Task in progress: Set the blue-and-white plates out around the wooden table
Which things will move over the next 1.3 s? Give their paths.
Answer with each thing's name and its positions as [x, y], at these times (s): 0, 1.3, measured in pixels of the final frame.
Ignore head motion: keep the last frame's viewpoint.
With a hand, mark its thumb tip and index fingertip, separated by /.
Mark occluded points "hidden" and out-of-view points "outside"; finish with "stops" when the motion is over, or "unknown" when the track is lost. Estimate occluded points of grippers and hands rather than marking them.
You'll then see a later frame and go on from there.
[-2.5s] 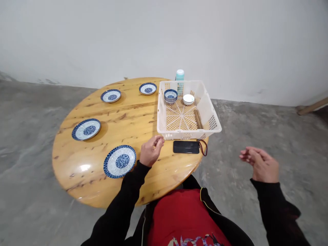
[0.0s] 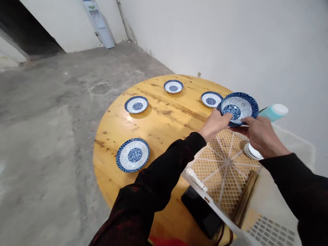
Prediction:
stack of blue-and-white bowls: [238, 109] [169, 110]
left hand: [229, 114]/[229, 111] [168, 113]/[168, 112]
right hand: [239, 120]/[238, 117] [174, 116]/[173, 114]

